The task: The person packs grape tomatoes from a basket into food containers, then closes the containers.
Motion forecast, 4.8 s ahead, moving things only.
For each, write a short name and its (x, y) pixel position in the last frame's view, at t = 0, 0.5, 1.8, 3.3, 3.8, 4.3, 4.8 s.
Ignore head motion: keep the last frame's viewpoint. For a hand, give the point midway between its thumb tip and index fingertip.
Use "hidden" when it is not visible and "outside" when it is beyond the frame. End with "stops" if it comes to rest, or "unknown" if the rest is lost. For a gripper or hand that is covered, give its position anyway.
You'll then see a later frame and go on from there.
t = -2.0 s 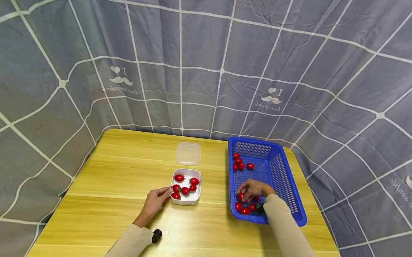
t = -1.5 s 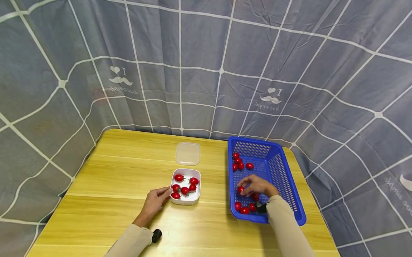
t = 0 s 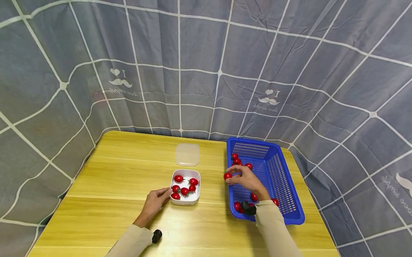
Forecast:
red grape tomato: (228, 176) (217, 178) (195, 187) (191, 199) stops
right hand: (224, 177) (213, 179) (191, 190) (204, 180) (213, 176) (226, 176) (239, 176)

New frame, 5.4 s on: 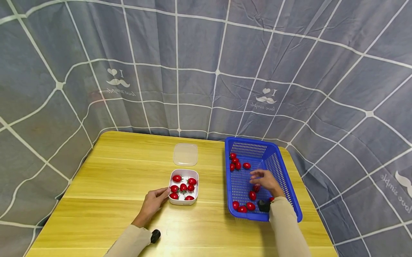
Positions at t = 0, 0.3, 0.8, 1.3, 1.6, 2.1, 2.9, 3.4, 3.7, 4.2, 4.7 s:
red grape tomato: (256, 188) (256, 188) (256, 188) (254, 187) (254, 187) (253, 187) (249, 179) (242, 177) (238, 176) (229, 175) (219, 175)
right hand: (249, 179) (253, 181) (256, 186) (253, 188) (253, 189) (252, 189) (246, 180) (240, 178) (235, 177) (226, 175) (216, 176)

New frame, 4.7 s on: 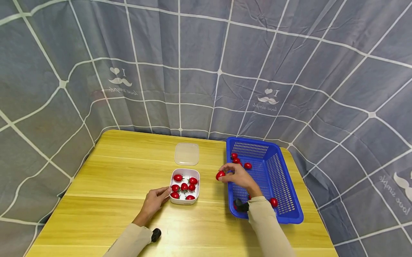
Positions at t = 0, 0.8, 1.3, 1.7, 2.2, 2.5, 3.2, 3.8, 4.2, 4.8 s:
red grape tomato: (220, 175) (202, 181) (186, 191) stops
right hand: (217, 176) (198, 182) (193, 186) (194, 186) (199, 182) (207, 179) (229, 176) (243, 185) (249, 193) (249, 200)

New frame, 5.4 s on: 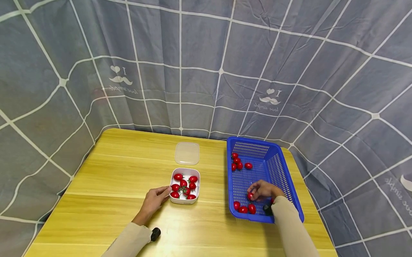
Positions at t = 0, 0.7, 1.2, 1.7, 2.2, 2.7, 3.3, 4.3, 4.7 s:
red grape tomato: (250, 196) (245, 184) (239, 178) (230, 176) (221, 177) (210, 175) (199, 177) (182, 193) (183, 196)
right hand: (249, 198) (242, 185) (236, 178) (226, 176) (218, 177) (207, 176) (195, 179) (179, 190) (183, 187)

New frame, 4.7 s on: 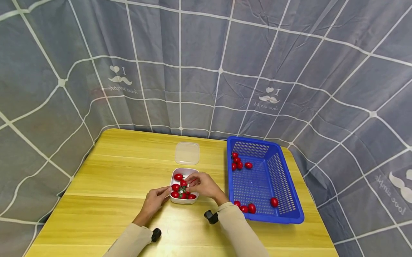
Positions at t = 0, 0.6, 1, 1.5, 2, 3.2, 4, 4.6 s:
red grape tomato: (237, 204) (237, 204) (237, 204) (237, 204) (237, 204) (238, 206) (239, 196) (238, 181)
right hand: (184, 187) (210, 175) (229, 176) (236, 185) (236, 197) (237, 208) (237, 198) (234, 183)

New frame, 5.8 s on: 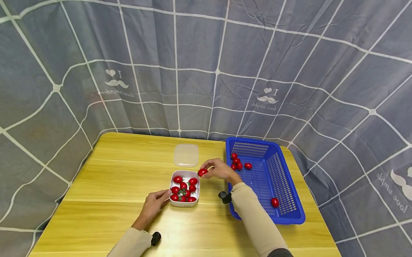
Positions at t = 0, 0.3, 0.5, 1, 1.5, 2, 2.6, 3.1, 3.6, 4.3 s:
red grape tomato: (202, 172) (193, 173) (188, 174) (182, 176) (177, 184) stops
right hand: (199, 174) (190, 176) (185, 176) (178, 180) (177, 181) (183, 176) (202, 168) (224, 167) (233, 172) (238, 189)

